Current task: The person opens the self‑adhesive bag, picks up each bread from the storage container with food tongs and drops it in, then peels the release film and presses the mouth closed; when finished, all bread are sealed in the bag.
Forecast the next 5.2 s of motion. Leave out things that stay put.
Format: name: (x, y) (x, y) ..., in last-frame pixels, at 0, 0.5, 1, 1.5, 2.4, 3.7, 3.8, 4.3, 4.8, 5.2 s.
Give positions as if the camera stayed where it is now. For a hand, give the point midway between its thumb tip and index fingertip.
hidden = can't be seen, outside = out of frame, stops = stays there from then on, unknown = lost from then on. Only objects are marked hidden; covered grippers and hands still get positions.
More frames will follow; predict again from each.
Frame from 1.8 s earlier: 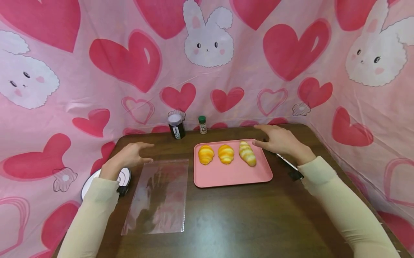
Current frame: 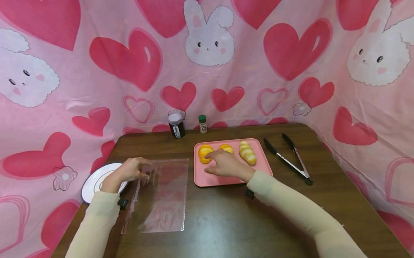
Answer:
clear plastic self-adhesive bag: (160, 195) (160, 195) (160, 195) (161, 196) (160, 192) (165, 180) (166, 178) (169, 178) (174, 180) (184, 187)
left hand: (149, 172) (150, 175) (149, 178) (149, 180) (149, 175) (165, 158) (167, 158) (173, 160) (175, 159) (181, 157)
right hand: (205, 165) (192, 173) (187, 180) (183, 189) (184, 185) (195, 159) (195, 158) (195, 161) (196, 162) (197, 157)

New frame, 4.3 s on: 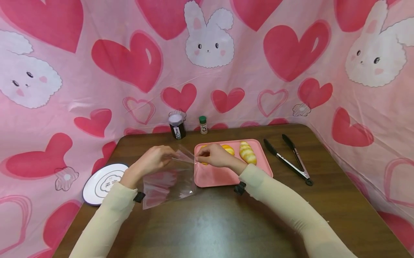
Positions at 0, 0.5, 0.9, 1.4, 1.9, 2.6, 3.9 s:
clear plastic self-adhesive bag: (169, 178) (174, 180) (184, 187) (181, 180) (179, 172) stops
left hand: (173, 160) (175, 159) (182, 157) (195, 160) (193, 158) (191, 157) (184, 159)
right hand: (195, 161) (196, 162) (197, 157) (195, 154) (195, 154) (196, 154) (203, 153)

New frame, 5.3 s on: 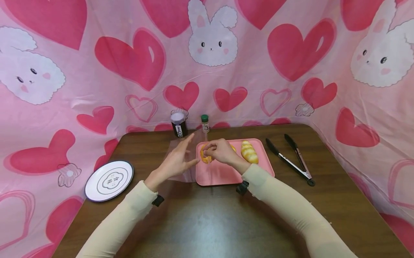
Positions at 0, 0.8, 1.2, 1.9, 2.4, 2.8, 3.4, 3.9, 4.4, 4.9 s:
clear plastic self-adhesive bag: (184, 160) (188, 162) (187, 163) (181, 167) (178, 163) (179, 163) (176, 162) stops
left hand: (196, 149) (199, 152) (197, 155) (193, 155) (196, 158) (196, 158) (193, 156) stops
right hand: (203, 153) (202, 152) (202, 152) (204, 154) (206, 155) (205, 155) (228, 144) (258, 144) (282, 148) (297, 163)

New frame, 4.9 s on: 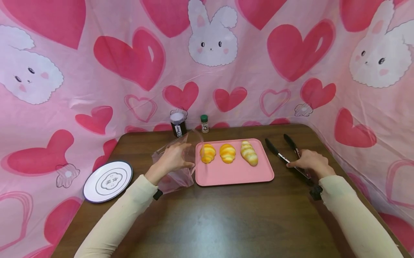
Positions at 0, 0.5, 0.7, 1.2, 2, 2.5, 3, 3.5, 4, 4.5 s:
black-tipped metal food tongs: (291, 157) (293, 154) (293, 152) (295, 150) (274, 146) (257, 148) (242, 150) (232, 153) (232, 153) (238, 150)
right hand: (296, 163) (301, 159) (300, 155) (300, 151) (277, 147) (260, 149) (242, 152) (234, 158) (232, 157) (237, 151)

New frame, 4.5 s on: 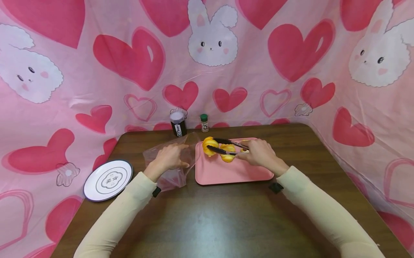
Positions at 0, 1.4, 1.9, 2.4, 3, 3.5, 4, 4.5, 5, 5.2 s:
clear plastic self-adhesive bag: (169, 162) (166, 162) (166, 160) (166, 158) (164, 158) (167, 157) (168, 156) (164, 155) (166, 159) (167, 158)
black-tipped metal food tongs: (238, 149) (229, 150) (228, 155) (229, 155) (228, 156) (228, 154) (229, 156) (227, 158) stops
small golden croissant: (210, 146) (195, 147) (197, 155) (198, 155) (197, 157) (198, 152) (199, 155) (197, 160) (196, 164) (196, 164)
right hand: (237, 151) (228, 153) (229, 158) (229, 158) (227, 159) (227, 159) (229, 160) (226, 163) stops

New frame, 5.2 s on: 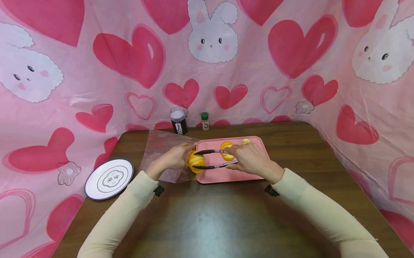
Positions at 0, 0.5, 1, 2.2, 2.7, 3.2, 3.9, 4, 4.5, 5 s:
clear plastic self-adhesive bag: (168, 156) (169, 160) (173, 160) (168, 159) (171, 158) (174, 158) (178, 162) (178, 162) (179, 163) (184, 165)
small golden croissant: (197, 162) (196, 160) (197, 165) (191, 159) (190, 162) (189, 161) (188, 162) (188, 163) (186, 166) (186, 169)
left hand: (191, 156) (193, 155) (191, 155) (194, 153) (197, 156) (199, 154) (198, 153) (200, 154) (203, 153) (207, 155)

